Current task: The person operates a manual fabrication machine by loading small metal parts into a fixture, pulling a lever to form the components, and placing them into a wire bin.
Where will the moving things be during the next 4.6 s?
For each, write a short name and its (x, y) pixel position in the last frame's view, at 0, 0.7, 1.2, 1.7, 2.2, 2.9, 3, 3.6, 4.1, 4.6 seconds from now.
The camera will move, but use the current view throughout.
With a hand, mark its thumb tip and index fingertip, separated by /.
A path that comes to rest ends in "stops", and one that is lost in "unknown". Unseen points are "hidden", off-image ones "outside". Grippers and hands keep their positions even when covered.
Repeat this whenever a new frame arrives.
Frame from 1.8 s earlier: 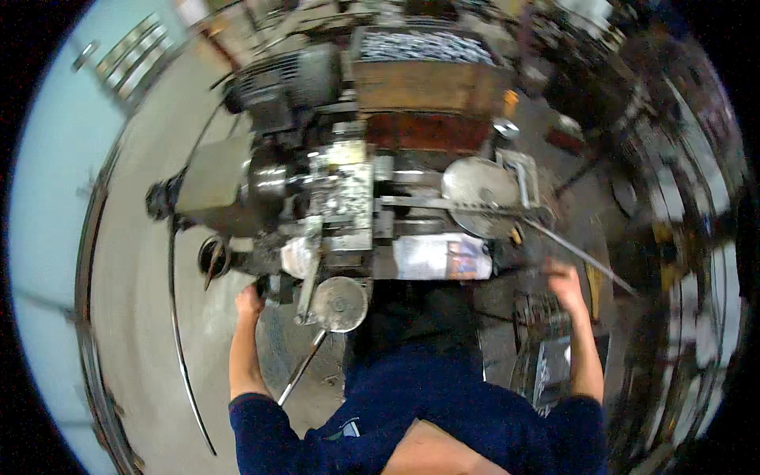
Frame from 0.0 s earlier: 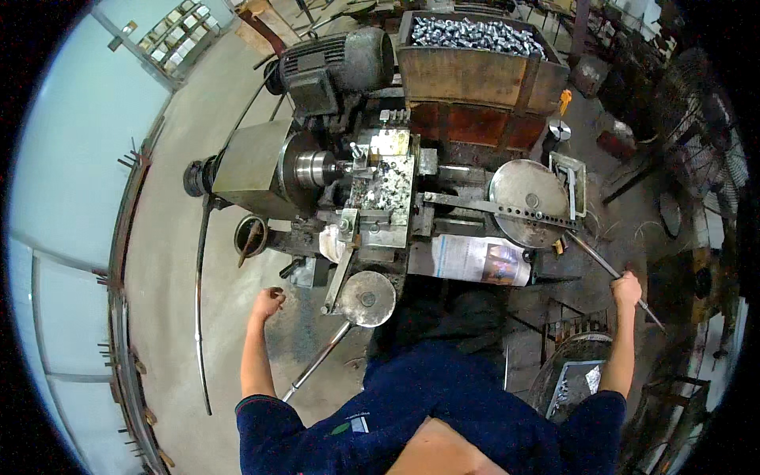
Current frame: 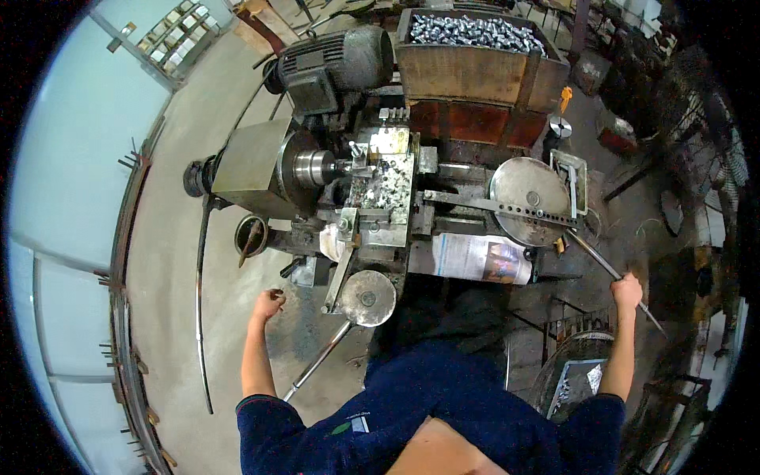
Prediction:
straight steel feed lever: (615, 274) (560, 309) (621, 267) (618, 275) stops
long curved clamp lever: (198, 303) (198, 303) (198, 303) (198, 303) (198, 303) (217, 323) (208, 307) (215, 329) stops
small shiny metal part: (343, 167) (343, 167) (343, 167) (343, 167) (342, 168) (341, 168) (353, 191) (384, 240) (393, 241) (401, 242)
left hand: (281, 302)/(279, 295) (283, 297)/(282, 291) (286, 273)/(279, 263) (302, 279)/(292, 275) (190, 290)/(188, 288) (233, 324)/(224, 325) (235, 303)/(221, 294) (367, 248)/(359, 215) (379, 246)/(387, 226) (381, 249)/(386, 225)
right hand: (618, 283)/(622, 282) (561, 343)/(567, 342) (609, 274)/(624, 256) (578, 266)/(582, 245) (349, 188)/(344, 173) (343, 186)/(339, 175) (350, 209)/(341, 194) (392, 289)/(386, 262) (409, 291)/(390, 261) (416, 285)/(400, 258)

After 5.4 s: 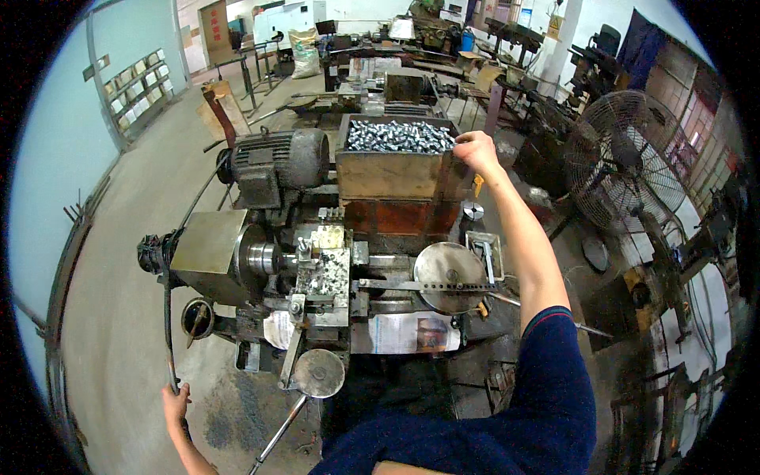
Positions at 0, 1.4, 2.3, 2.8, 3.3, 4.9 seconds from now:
long curved clamp lever: (170, 362) (195, 342) (195, 342) (195, 342) (172, 360) (146, 380)
left hand: (185, 385)/(180, 383) (189, 365)/(192, 359) (184, 365)/(187, 358) (185, 359)/(184, 355) (176, 361)/(175, 358) (147, 392)/(144, 392)
right hand: (459, 151)/(459, 143) (521, 431)/(523, 434) (522, 432)/(527, 434) (521, 429)/(526, 431) (539, 379)/(538, 373) (355, 256)/(334, 241)

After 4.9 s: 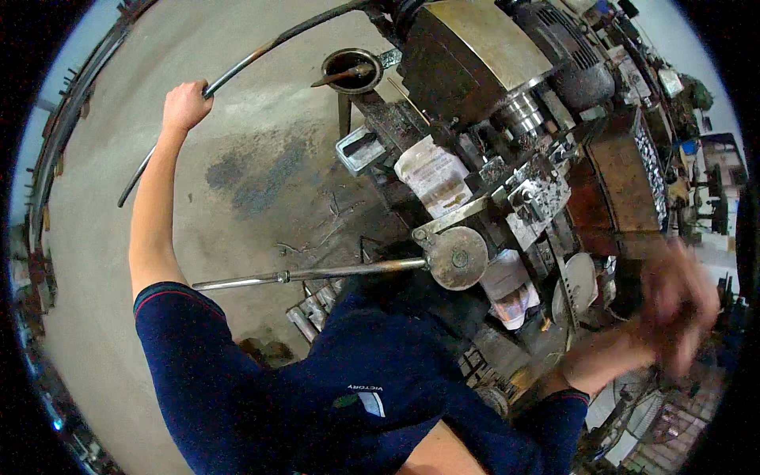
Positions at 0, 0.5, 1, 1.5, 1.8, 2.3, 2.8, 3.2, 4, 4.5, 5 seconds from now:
straight steel feed lever: (554, 361) (554, 361) (554, 361) (554, 361) (553, 373) (512, 360) (501, 354) (549, 372) (566, 381) stops
long curved clamp lever: (220, 82) (231, 70) (234, 73) (256, 92) (256, 92) (256, 92) (256, 92) (256, 92) (256, 92) (256, 92) (281, 109)
short black switch handle: hidden hidden hidden (336, 142) (343, 123) (342, 132) (342, 132) (336, 130) (337, 137) hidden hidden
small shiny metal part: hidden (523, 135) (523, 135) (523, 135) (523, 135) (523, 135) (523, 135) (523, 135) (523, 135) (582, 163) (626, 190)
left hand: (202, 96)/(198, 94) (199, 94)/(194, 92) (212, 94)/(204, 89) (339, 154)/(339, 137) (339, 134)/(345, 125) (306, 195)/(308, 181) (304, 179)/(303, 171) (325, 138)/(326, 124) (336, 151)/(326, 136) (196, 78)/(189, 81) (256, 128)/(246, 121)

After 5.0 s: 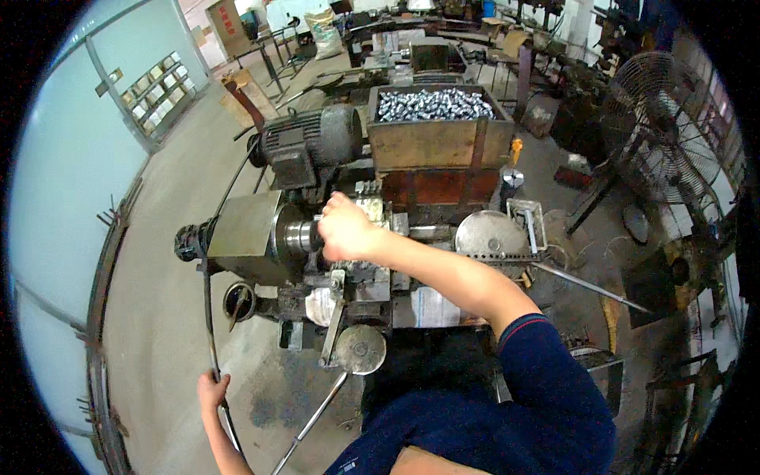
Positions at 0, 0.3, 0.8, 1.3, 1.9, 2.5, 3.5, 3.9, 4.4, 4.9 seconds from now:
long curved clamp lever: (215, 362) (213, 355) (214, 351) (263, 336) (263, 336) (263, 336) (263, 336) (263, 336) (221, 374) (186, 357)
small shiny metal part: (423, 151) (451, 128) hidden hidden hidden hidden hidden hidden hidden hidden
small shiny metal part: hidden hidden hidden hidden (562, 396) (542, 313) (359, 282) (343, 260) hidden hidden
left hand: (228, 374)/(221, 374) (226, 367)/(225, 363) (224, 361)/(222, 359) (228, 367)/(232, 358) (230, 367)/(237, 363) (256, 305)/(256, 293) (350, 283)/(353, 283) (270, 305)/(265, 291) (231, 378)/(225, 383) (186, 375)/(183, 374)
right hand: (340, 243)/(342, 230) (455, 134)/(455, 126) (531, 150)/(522, 141) (574, 392)/(574, 392) (560, 404)/(564, 404) (544, 345)/(541, 323) (375, 310)/(355, 299) (346, 270)/(338, 261) (331, 244)/(332, 235) (322, 238)/(329, 231)

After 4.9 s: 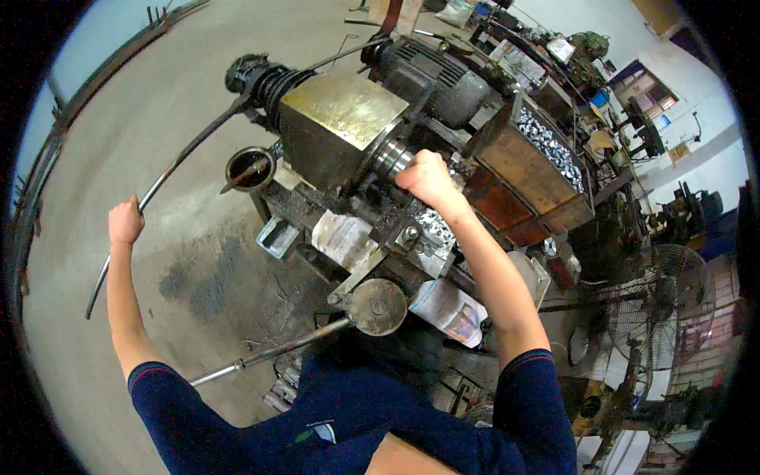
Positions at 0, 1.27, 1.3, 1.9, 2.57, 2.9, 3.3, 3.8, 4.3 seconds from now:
straight steel feed lever: hidden (504, 375) (498, 375) (490, 373) (547, 367) stops
long curved clamp lever: (152, 192) (164, 205) (164, 205) (164, 205) (164, 205) (164, 205) (164, 205) (186, 223) (190, 205)
short black switch handle: hidden (256, 223) (256, 223) (256, 223) (262, 223) (271, 224) stops
small shiny metal part: hidden (401, 174) (401, 174) (401, 174) (401, 174) (401, 174) (401, 174) (451, 172) (501, 172)
left hand: (137, 212)/(135, 210) (225, 277)/(223, 268) (223, 281)/(221, 272) (236, 267)/(235, 257) (268, 228)/(257, 222) (271, 236)/(258, 229) (237, 211)/(235, 202) (192, 234)/(175, 238) (195, 226)/(191, 226)
right hand: (407, 175)/(414, 173) (498, 407)/(504, 406) (490, 411)/(497, 410) (478, 413)/(483, 412) (511, 380)/(532, 368) (512, 368)/(520, 357) (457, 239)/(461, 216) (394, 192)/(395, 183) (504, 204)/(511, 193)

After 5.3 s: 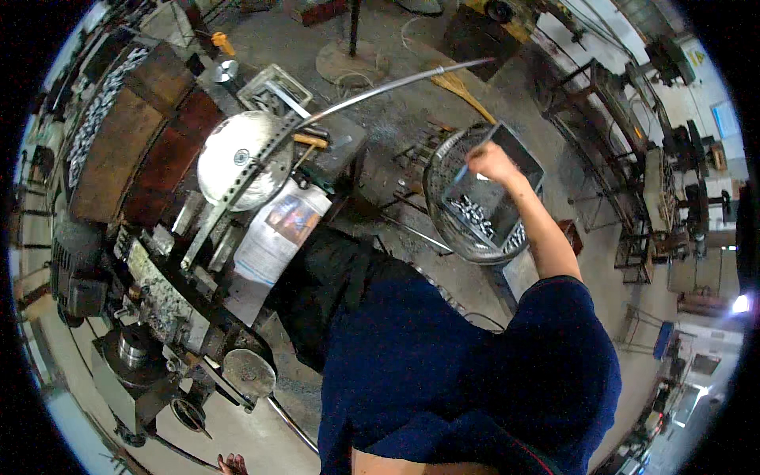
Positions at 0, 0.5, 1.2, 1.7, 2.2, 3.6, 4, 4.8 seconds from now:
straight steel feed lever: (392, 84) (392, 84) (392, 84) (392, 84) (392, 84) (392, 84) (392, 84) (381, 173)
long curved clamp lever: (194, 458) (194, 458) (194, 458) (217, 469) outside stops
small shiny metal part: hidden hidden (471, 196) (467, 159) (139, 307) (147, 306) stops
left hand: (223, 464)/(223, 456) (220, 465)/(219, 456) (216, 456)/(217, 452) (222, 460)/(225, 456) (255, 466)/(251, 472) (229, 443)/(225, 446) (235, 398)/(228, 392) (282, 425)/(276, 423)
right hand: (470, 168)/(468, 165) (476, 207)/(477, 204) (475, 204)/(480, 198) (469, 167)/(466, 163) (164, 331)/(152, 325) (146, 313)/(130, 310) (312, 133)/(296, 119) (425, 205)/(425, 194)

